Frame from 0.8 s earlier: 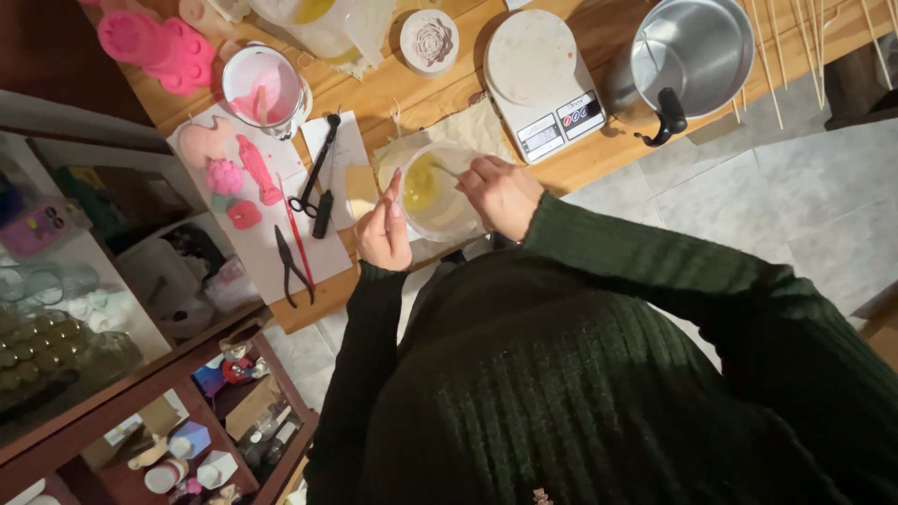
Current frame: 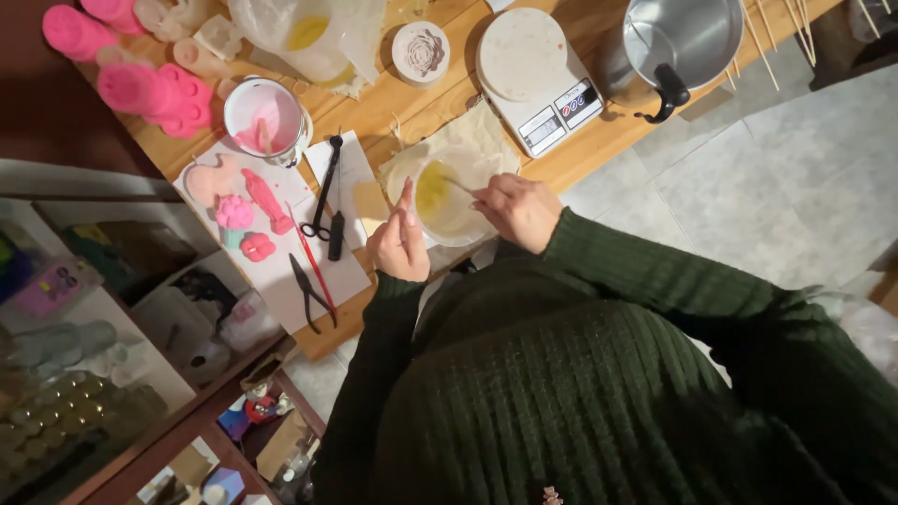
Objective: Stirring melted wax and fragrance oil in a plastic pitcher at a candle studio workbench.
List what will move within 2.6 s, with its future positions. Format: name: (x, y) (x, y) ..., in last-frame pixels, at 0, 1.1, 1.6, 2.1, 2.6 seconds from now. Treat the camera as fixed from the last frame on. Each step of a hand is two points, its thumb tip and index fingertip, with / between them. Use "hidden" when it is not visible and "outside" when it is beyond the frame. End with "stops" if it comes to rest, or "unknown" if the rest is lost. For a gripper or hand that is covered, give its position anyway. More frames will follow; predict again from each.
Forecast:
translucent plastic pitcher of yellow wax: (449, 194) (449, 198) (452, 199) (434, 193) (402, 178)
thin stirring stick: (460, 187) (457, 220) (461, 212) (441, 205) (398, 191)
left hand: (408, 215)/(413, 178) (415, 215)/(416, 183) (416, 216)/(418, 186) (384, 209)/(394, 188) (352, 194)/(365, 178)
right hand: (476, 203)/(477, 197) (467, 227)/(471, 221) (471, 225)/(475, 218) (448, 216)/(465, 214) (400, 190)/(416, 181)

